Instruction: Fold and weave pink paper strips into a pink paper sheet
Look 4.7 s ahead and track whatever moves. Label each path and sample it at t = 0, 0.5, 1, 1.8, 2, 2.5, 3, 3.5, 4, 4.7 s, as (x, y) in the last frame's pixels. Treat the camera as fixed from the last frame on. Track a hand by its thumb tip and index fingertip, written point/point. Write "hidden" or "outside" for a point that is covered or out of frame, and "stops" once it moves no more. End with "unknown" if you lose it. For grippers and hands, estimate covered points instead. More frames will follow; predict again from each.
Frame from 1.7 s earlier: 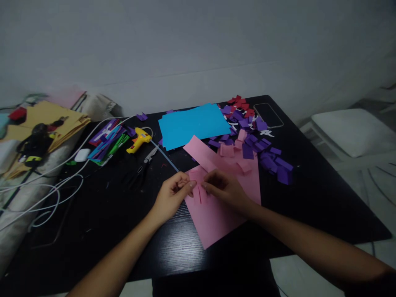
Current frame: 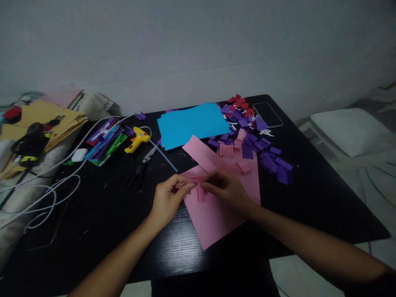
small folded pink paper: (197, 188) (197, 189) (200, 187) (201, 186) (200, 186) (197, 178) (197, 180) (197, 181) (198, 182) (199, 185)
left hand: (194, 184)/(192, 186) (194, 183)/(190, 186) (196, 183)/(189, 185) (201, 194)/(198, 185) (198, 190)/(199, 185) (193, 182)/(191, 185) (195, 189)/(196, 181) stops
right hand: (200, 185)/(202, 183) (200, 186)/(203, 186) (200, 184)/(205, 182) (199, 187)/(203, 181) (198, 188)/(201, 183) (201, 188)/(208, 169) (199, 186)/(201, 183) (199, 186)/(201, 185) (200, 187)/(206, 183) (200, 186)/(208, 182)

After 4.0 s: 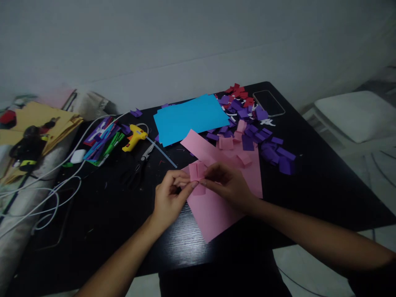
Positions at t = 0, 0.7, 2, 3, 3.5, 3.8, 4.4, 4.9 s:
left hand: (196, 183)/(189, 178) (198, 183)/(196, 183) (197, 180)/(195, 180) (199, 184)/(198, 182) (198, 182)/(198, 182) (198, 182)/(197, 185) (197, 181)/(194, 184) (196, 181)/(196, 179)

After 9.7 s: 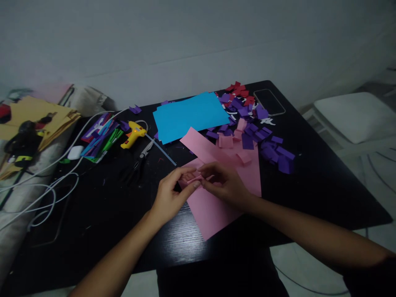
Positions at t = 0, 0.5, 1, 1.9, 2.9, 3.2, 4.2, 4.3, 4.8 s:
left hand: (197, 182)/(197, 170) (194, 179)/(193, 178) (193, 177)/(192, 178) (195, 179)/(195, 177) stops
right hand: (199, 182)/(198, 173) (197, 186)/(198, 175) (197, 180)/(198, 181) (198, 179)/(195, 177) (197, 180)/(197, 179) (198, 180)/(197, 180) (198, 182)/(197, 182) (198, 181)/(197, 181) (196, 181)/(199, 184)

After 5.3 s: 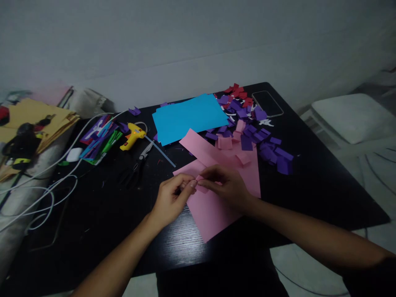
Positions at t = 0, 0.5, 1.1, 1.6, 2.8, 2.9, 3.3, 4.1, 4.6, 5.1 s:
left hand: (195, 183)/(197, 186) (193, 179)/(194, 180) (193, 179)/(193, 179) (192, 178)/(194, 176) (192, 180)/(193, 182) (191, 180)/(192, 182) (191, 178)/(192, 183) (198, 185)/(197, 185) (197, 183)/(196, 184) (195, 183)/(195, 178)
right hand: (197, 182)/(199, 177) (197, 181)/(198, 185) (197, 180)/(197, 183) (197, 182)/(197, 184) (196, 185)/(196, 189) (196, 186)/(196, 190) (195, 185)/(197, 191) (196, 182)/(195, 179) (197, 180)/(201, 180) (197, 181)/(197, 177)

